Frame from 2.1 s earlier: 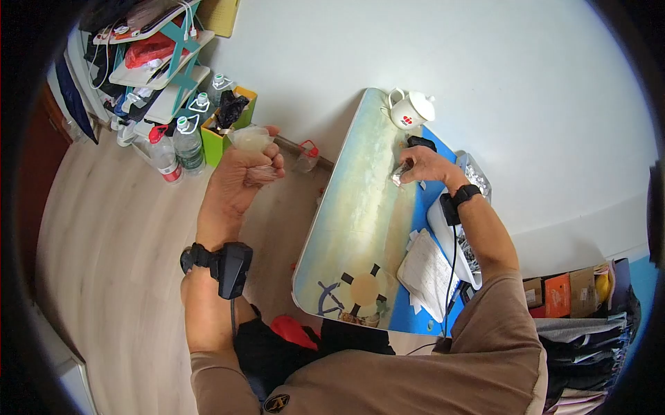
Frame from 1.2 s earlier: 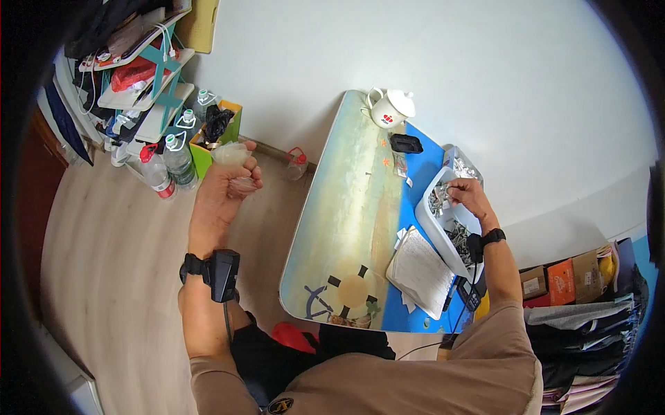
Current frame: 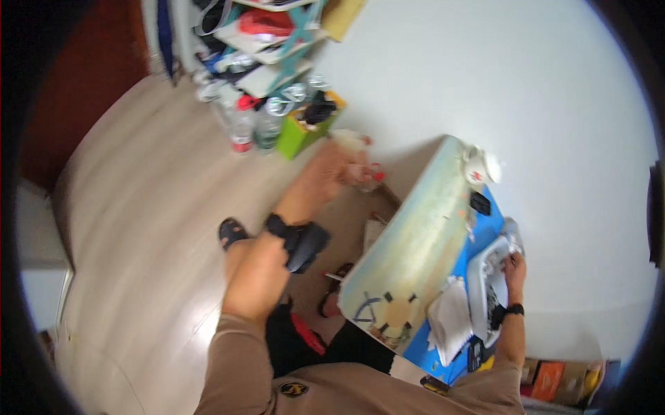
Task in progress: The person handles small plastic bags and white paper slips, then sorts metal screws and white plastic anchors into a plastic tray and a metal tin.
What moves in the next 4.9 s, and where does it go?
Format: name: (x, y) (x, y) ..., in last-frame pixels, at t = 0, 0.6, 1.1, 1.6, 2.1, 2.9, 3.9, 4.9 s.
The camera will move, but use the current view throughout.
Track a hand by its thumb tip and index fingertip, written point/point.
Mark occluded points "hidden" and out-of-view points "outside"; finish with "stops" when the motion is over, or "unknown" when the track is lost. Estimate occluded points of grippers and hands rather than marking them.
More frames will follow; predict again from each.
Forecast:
bundle of small clear zip bags: (350, 145) (344, 144) (347, 144) (347, 142) (345, 142) (385, 166) (376, 162) (384, 155)
small clear bag for paper slips: (510, 252) (511, 249) (512, 245) (517, 247) (517, 249) (486, 223) hidden hidden
small white paper scrap: (472, 237) (472, 237) (472, 237) (472, 237) (472, 237) (472, 237) (468, 239) (500, 237)
left hand: (357, 163)/(364, 144) (359, 160)/(369, 144) (359, 163)/(367, 145) (357, 164)/(366, 145) (353, 159)/(362, 138) (397, 172)/(402, 168) (385, 179)/(392, 157) (392, 172)/(397, 155)
right hand: (508, 258)/(507, 260) (513, 257)/(513, 260) (515, 258)/(514, 256) (517, 261)/(518, 255) (518, 256)/(519, 256) (502, 217)/(498, 220) (471, 242)/(477, 235) (507, 232)/(504, 233)

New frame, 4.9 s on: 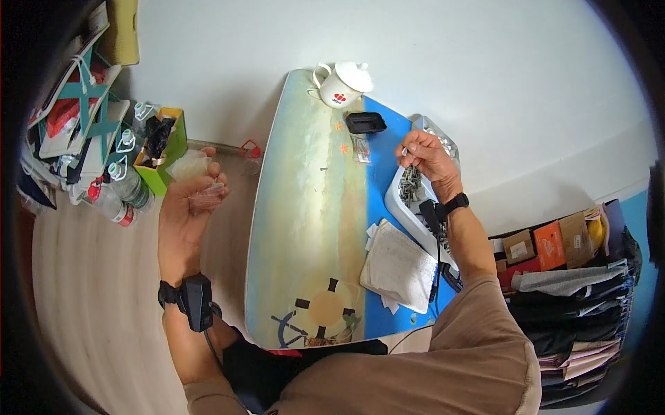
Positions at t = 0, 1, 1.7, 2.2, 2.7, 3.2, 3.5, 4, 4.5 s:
bundle of small clear zip bags: (191, 169) (192, 173) (166, 178) (152, 182) (146, 185) (144, 189) (127, 199) (114, 212) (111, 216)
small clear zip bag with red strip: (362, 150) (362, 150) (362, 150) (361, 149) (373, 146) (417, 193) (417, 193) (422, 175) (425, 202)
small white paper scrap: (405, 151) (454, 148) hidden hidden hidden hidden hidden hidden hidden
left hand: (207, 183)/(209, 153) (209, 193)/(207, 159) (185, 190)/(182, 162) (171, 196)/(167, 166) (165, 196)/(162, 166) (163, 200)/(161, 169) (146, 210)/(142, 177) (131, 219)/(126, 189) (129, 224)/(118, 198)
right hand: (411, 143)/(407, 146) (458, 143)/(457, 136) (375, 140)/(368, 129) (362, 158)/(357, 135) (369, 160)/(369, 147) (411, 192)/(408, 183) (415, 186)/(411, 187) (425, 165)/(426, 166) (441, 160)/(440, 160)

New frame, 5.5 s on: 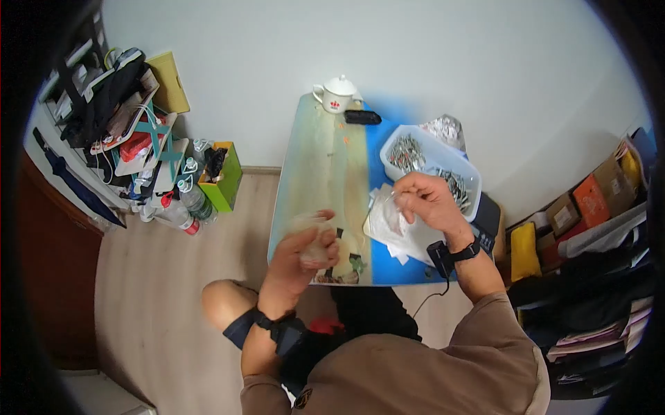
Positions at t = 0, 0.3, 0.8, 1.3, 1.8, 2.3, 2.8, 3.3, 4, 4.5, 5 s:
bundle of small clear zip bags: (312, 237) (374, 279) (374, 283) (372, 292) (388, 309) (418, 305) (429, 313) (444, 314) (435, 309) (420, 304) (427, 291)
left hand: (311, 229)/(329, 217) (360, 251)/(379, 255) (385, 297)/(393, 287) (373, 308)/(382, 302) (392, 314)/(401, 295) (418, 303)/(415, 302) (424, 307)/(421, 309) (429, 332)/(440, 322) (432, 303)/(425, 303) (409, 299)/(405, 299) (419, 292)/(417, 284)
right hand: (401, 196)/(396, 191) (385, 271)/(383, 266) (383, 283)/(382, 278) (373, 298)/(371, 275) (394, 308)/(395, 299) (423, 304)/(419, 296) (446, 316)/(432, 289) (448, 329)/(461, 306) (460, 299)/(437, 276) (440, 291)/(420, 286) (432, 293)/(429, 284)

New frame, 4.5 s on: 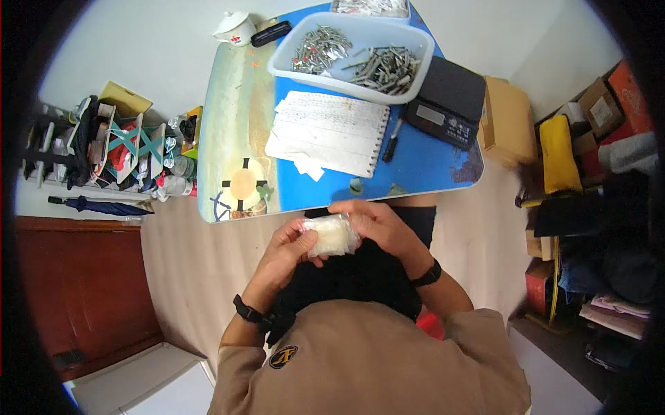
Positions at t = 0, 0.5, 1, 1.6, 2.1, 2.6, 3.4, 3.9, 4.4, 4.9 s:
bundle of small clear zip bags: (331, 236) (322, 219) outside outside (354, 12) (350, 14) stops
left hand: (313, 230)/(320, 228) (307, 223)/(308, 211) (238, 95)/(238, 79) (273, 89)/(275, 65) (273, 93)/(276, 69) (275, 99)/(277, 71) stops
right hand: (351, 218)/(333, 211) (329, 222)/(330, 209) outside outside (358, 16)/(361, 16) (359, 21)/(358, 22) (353, 17)/(350, 13) (350, 22)/(360, 16) (364, 16)/(358, 10) (362, 21)/(363, 10)

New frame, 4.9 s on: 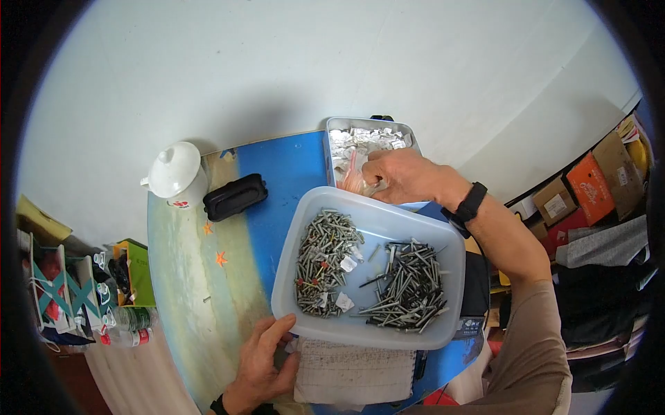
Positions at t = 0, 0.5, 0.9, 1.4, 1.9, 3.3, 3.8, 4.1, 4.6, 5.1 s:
creased white paper slip: (344, 302) (344, 302) (344, 302) (344, 302) (344, 302) (351, 300) (369, 301) (387, 341) (397, 365) (360, 337)
left hand: (294, 354)/(290, 318) (293, 355)/(290, 318) (294, 355)/(291, 319) (295, 355)/(291, 317) (293, 354)/(291, 317) (272, 357)/(274, 343) (324, 371)/(321, 341) (373, 353)/(386, 333) (402, 371)/(411, 354) (367, 346)/(382, 323)
right hand: (378, 198)/(383, 182) (368, 205)/(377, 192) (390, 186)/(379, 177) (385, 173)/(383, 169) (383, 178)/(378, 171) (360, 303)/(365, 302) (379, 304)/(388, 312) (400, 348)/(407, 352) (395, 367)/(397, 358) (363, 262)/(363, 250)

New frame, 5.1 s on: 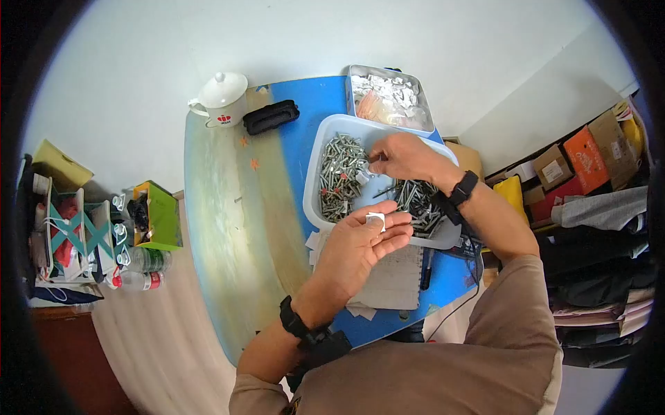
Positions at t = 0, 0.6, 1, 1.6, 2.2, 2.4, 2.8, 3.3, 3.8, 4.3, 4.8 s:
creased white paper slip: (375, 220) (362, 208) (367, 215) (360, 211) (363, 214) (344, 207) hidden hidden hidden hidden hidden
flat white paper slip: (367, 168) (389, 180) (381, 205) (372, 219) (381, 229) (424, 272) (430, 290) (428, 306) (414, 305) (401, 318) hidden
left hand: (383, 217)/(394, 208) (369, 217)/(376, 196) (361, 202)/(386, 199) (343, 190)/(381, 195) (365, 208)/(378, 196) (345, 206)/(355, 195) (423, 295)/(417, 281) (401, 310)/(400, 291) (402, 305)/(398, 291) stops
right hand: (376, 169)/(377, 161) (395, 173)/(393, 179) (398, 210)/(391, 202) (397, 228)/(385, 216) (399, 231)/(395, 222) (434, 269)/(436, 270) (437, 296)/(439, 294) (436, 313)/(436, 309) (427, 311)/(427, 306) (409, 330)/(413, 319) (393, 331)/(405, 306)

